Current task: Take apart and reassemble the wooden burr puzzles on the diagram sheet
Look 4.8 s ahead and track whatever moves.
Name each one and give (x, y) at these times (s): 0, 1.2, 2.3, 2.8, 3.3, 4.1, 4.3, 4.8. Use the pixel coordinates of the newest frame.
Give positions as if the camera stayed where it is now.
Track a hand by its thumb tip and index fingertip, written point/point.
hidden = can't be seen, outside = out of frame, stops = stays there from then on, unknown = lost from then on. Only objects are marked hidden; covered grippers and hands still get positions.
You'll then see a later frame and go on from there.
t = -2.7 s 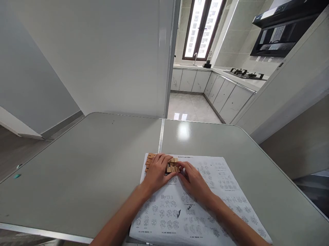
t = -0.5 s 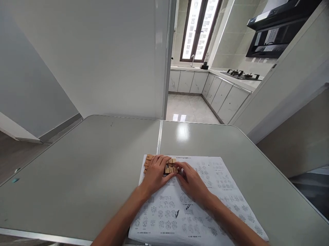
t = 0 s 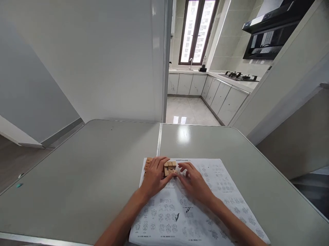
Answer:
brown slotted wooden slat: (149, 161) (157, 160) (154, 161) (154, 162) (154, 162) (152, 165) stops
left hand: (174, 173)/(171, 159) (159, 176)/(156, 156) (157, 175)/(154, 158) (157, 177)/(153, 159) (157, 178)/(154, 160) (158, 179)/(151, 168) (158, 179)/(150, 168) (158, 180)/(149, 169)
right hand: (181, 175)/(177, 166) (216, 212)/(211, 210) (214, 209)/(207, 208) (212, 210)/(207, 209) (210, 212)/(205, 209) (211, 213)/(207, 211) (212, 211)/(208, 210) (210, 212)/(205, 209)

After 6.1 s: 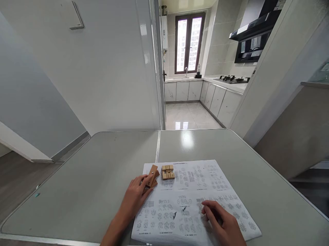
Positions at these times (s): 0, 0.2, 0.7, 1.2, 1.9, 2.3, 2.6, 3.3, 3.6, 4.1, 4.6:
brown slotted wooden slat: (153, 178) (153, 181) (154, 199) (153, 206) (151, 216) (156, 212) (165, 201) (170, 194) (171, 194) (174, 198) (175, 200)
brown slotted wooden slat: (152, 174) (152, 179) (153, 195) (164, 199) (183, 206) (181, 206) (179, 209) (177, 203) (177, 202) (177, 205) (177, 205)
brown C-notched wooden slat: (153, 184) hidden hidden hidden (182, 209) (180, 209) (178, 213) (178, 208) stops
left hand: (151, 188)/(153, 176) (150, 193)/(153, 185) (147, 214)/(154, 204) (153, 219)/(163, 205) (148, 222)/(150, 215) (151, 220)/(155, 213) (159, 205)/(166, 201) (165, 199)/(170, 192) (165, 200)/(171, 193) (167, 202)/(172, 196) (169, 204)/(173, 196)
right hand: (205, 209)/(201, 207) (204, 209)/(201, 208) (203, 210)/(200, 209) (166, 209)/(158, 203) (187, 213)/(183, 210) (188, 213)/(183, 207) (189, 215)/(180, 205) (189, 211)/(181, 198) (189, 210)/(182, 198) (189, 210)/(183, 203) (189, 211)/(183, 203)

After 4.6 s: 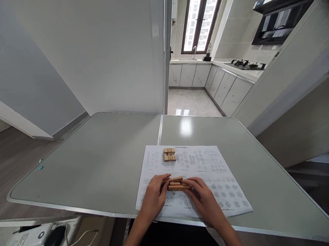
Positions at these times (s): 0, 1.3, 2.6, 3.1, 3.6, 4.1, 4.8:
brown slotted wooden slat: (174, 180) (165, 173) (160, 164) (166, 155) (169, 156) stops
brown slotted wooden slat: (176, 184) (178, 183) (182, 158) (181, 148) (179, 149) stops
left hand: (169, 182)/(173, 176) (160, 175)/(160, 168) (158, 167)/(158, 163) (167, 156)/(167, 155) (170, 155)/(169, 156) stops
right hand: (187, 189)/(182, 182) (187, 186)/(182, 179) (187, 160)/(186, 165) (181, 151)/(179, 152) (180, 152)/(177, 152) (180, 152)/(172, 149) (180, 154)/(174, 145)

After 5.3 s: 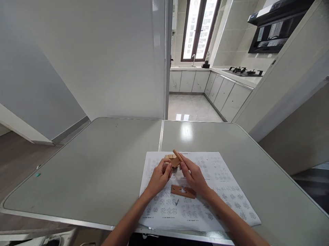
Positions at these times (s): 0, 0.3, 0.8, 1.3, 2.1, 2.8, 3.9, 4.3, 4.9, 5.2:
brown slotted wooden slat: (179, 157) (179, 157) (179, 157) (178, 158) (176, 160) (173, 164) (172, 164) (171, 163) (169, 161) (169, 160)
right hand: (181, 164)/(177, 152) (181, 164)/(177, 152) (181, 165)/(176, 153) (181, 165)/(176, 152) (178, 167)/(174, 154) (175, 170)/(170, 157) (176, 170)/(170, 159) (176, 170)/(170, 158) (186, 199)/(184, 194) (182, 192)/(184, 194)

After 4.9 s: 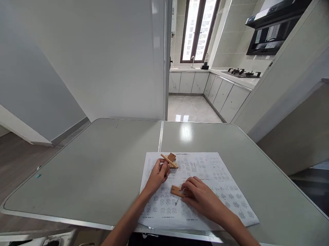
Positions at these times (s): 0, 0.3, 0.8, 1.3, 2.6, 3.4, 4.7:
brown C-notched wooden slat: (181, 193) (179, 189) (180, 159) (176, 164) stops
left hand: (169, 161)/(168, 166) (168, 160)/(167, 166) (168, 160)/(166, 164) (166, 159)/(166, 165) (170, 162)/(170, 172) stops
right hand: (186, 198)/(183, 194) (181, 192)/(183, 194) (181, 161)/(179, 163) (178, 165)/(172, 164) (179, 166)/(172, 162) (177, 165)/(173, 167) (176, 165)/(173, 168)

